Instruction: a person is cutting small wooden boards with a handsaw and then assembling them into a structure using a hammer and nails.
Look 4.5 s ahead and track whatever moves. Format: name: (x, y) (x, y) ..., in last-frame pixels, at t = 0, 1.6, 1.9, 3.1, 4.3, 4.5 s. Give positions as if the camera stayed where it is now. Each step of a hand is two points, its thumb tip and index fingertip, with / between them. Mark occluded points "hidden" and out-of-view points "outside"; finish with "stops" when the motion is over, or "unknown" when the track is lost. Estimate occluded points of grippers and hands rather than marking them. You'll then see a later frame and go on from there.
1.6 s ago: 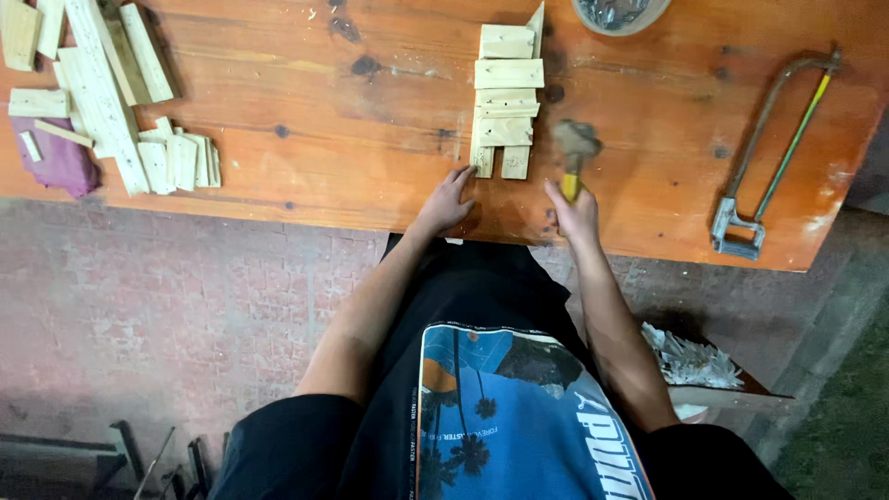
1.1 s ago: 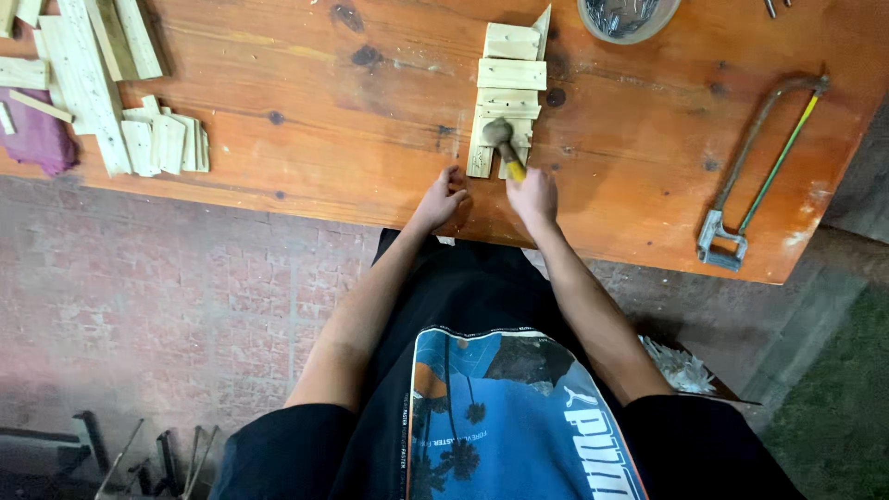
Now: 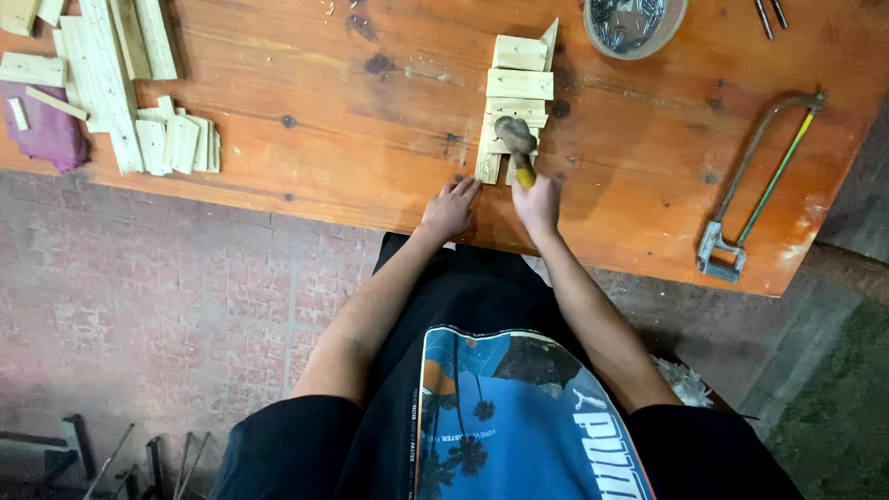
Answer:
hammer with yellow handle: (520, 150) (590, 175) stops
left hand: (471, 214)/(478, 182) (520, 196)/(516, 187) (530, 219)/(540, 192) outside outside outside
right hand: (514, 178)/(520, 185) (563, 195)/(592, 185) (554, 203)/(576, 184) (559, 233)/(580, 234) (532, 232)/(537, 228) (531, 232)/(533, 229)

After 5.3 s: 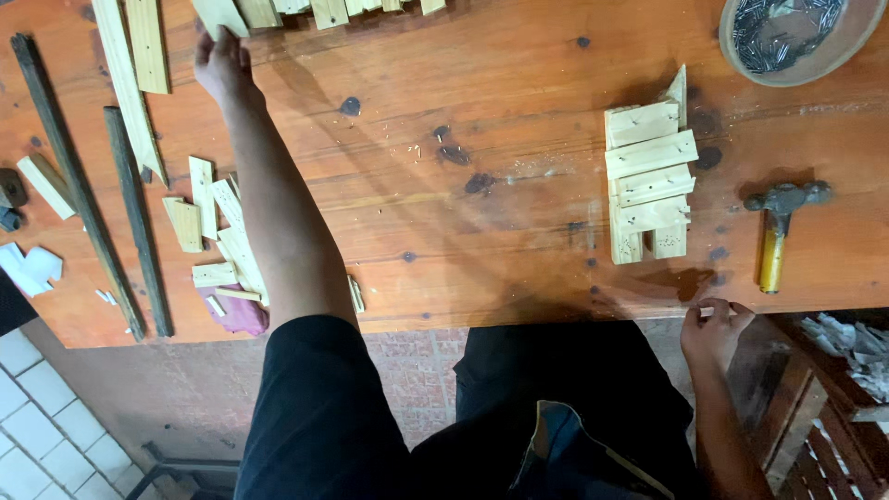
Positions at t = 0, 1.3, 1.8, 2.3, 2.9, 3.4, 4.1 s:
small pale wooden board: (218, 14) (230, 10) (225, 3) (242, 5) hidden hidden hidden
left hand: (221, 29)/(207, 17) (236, 26)/(228, 29) (226, 15)/(217, 12) (526, 206)/(523, 190) (666, 306)/(697, 281) (541, 338)/(533, 329) (639, 259)/(633, 247)
right hand: (697, 308)/(702, 305) (703, 311)/(708, 308) (695, 326)/(703, 322) (602, 310)/(621, 288) (782, 266)/(807, 236) outside (697, 212)/(731, 193)

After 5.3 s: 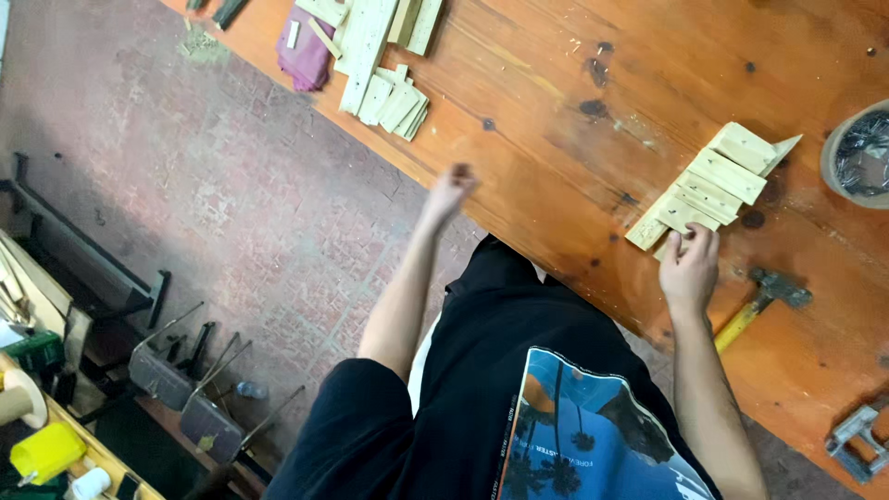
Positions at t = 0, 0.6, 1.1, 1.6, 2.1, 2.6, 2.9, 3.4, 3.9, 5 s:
small pale wooden board: (396, 107) (401, 96) (544, 192) (409, 104) (409, 111) (409, 111) (409, 111) (404, 106) (402, 106) (719, 265)
left hand: (483, 180)/(474, 164) (401, 123)/(376, 82) (527, 212)/(530, 168) (413, 127)/(386, 96) (375, 106)/(357, 120) (374, 120)/(363, 129) (373, 119)/(364, 129) (411, 123)/(383, 106) (415, 127)/(384, 108) (704, 282)/(739, 249)
right hand: (673, 234)/(688, 223) (643, 261)/(657, 253) (614, 247)/(625, 239) (630, 266)/(640, 261) (630, 268)/(640, 260) (629, 262)/(639, 256) (633, 267)/(643, 260) (632, 263)/(641, 256) (639, 268)/(650, 262) (754, 296)/(757, 289)

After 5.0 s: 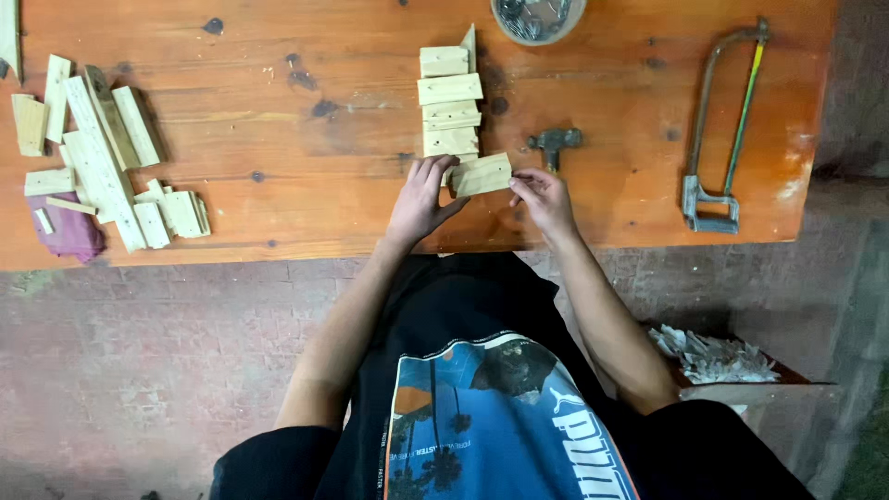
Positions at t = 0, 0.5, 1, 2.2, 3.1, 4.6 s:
metal hacksaw with green and yellow blade: (724, 128) (724, 128) (724, 128) outside outside outside
small pale wooden board: (481, 175) (517, 208) (585, 227) (695, 193) (757, 179) (770, 177)
left hand: (466, 198)/(457, 160) (499, 233)/(503, 200) (605, 210)/(575, 218) (726, 168)/(704, 176) (798, 139)/(795, 108) (795, 134)/(779, 107)
right hand: (509, 181)/(511, 174) (538, 221)/(543, 217) (607, 239)/(609, 236) outside outside outside

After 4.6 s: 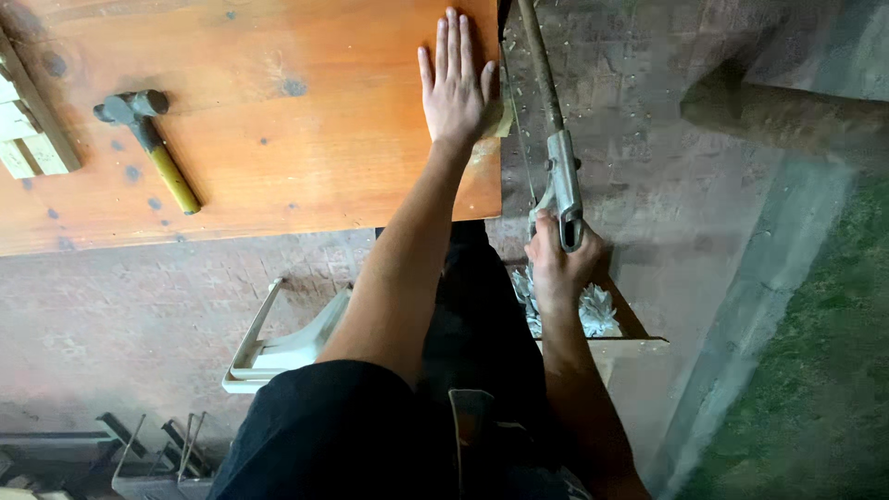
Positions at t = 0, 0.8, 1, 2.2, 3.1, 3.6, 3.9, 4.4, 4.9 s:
metal hacksaw with green and yellow blade: (545, 118) (540, 115) (538, 114) (525, 70) (518, 50) (518, 38) (525, 79) (526, 58) (516, 36)
right hand: (543, 213)/(539, 245) (531, 210)/(532, 242) (531, 207)/(529, 236) (522, 147)/(514, 167) (516, 125)/(508, 144) (516, 91)/(512, 113) (525, 158)/(516, 178) (516, 122)/(510, 142) (515, 111)/(511, 137)

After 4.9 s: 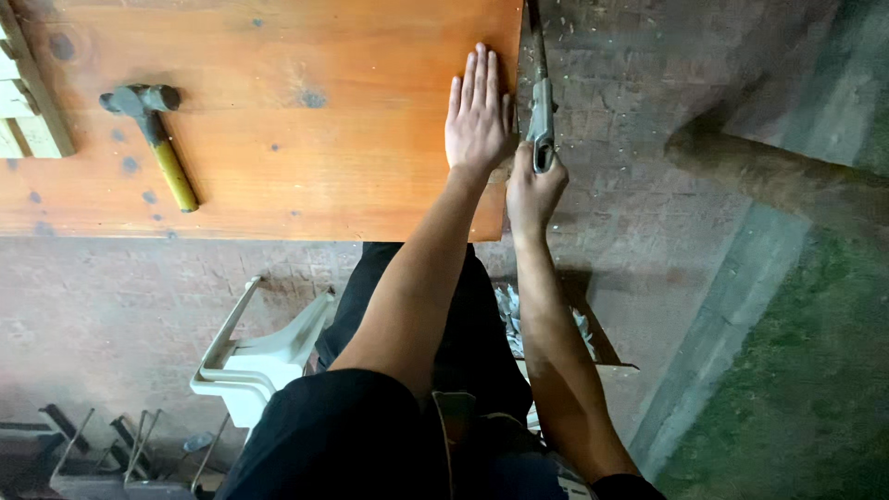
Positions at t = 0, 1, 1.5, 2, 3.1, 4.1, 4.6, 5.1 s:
metal hacksaw with green and yellow blade: (539, 76) (547, 119) (545, 100) (544, 87) (542, 98) (540, 84) (539, 83) (539, 90)
right hand: (527, 144)/(522, 168) (534, 194)/(523, 213) (530, 169)/(521, 190) (528, 151)/(521, 173) (531, 163)/(527, 191) (532, 132)/(530, 153) (529, 125)/(526, 146) (528, 134)/(521, 153)

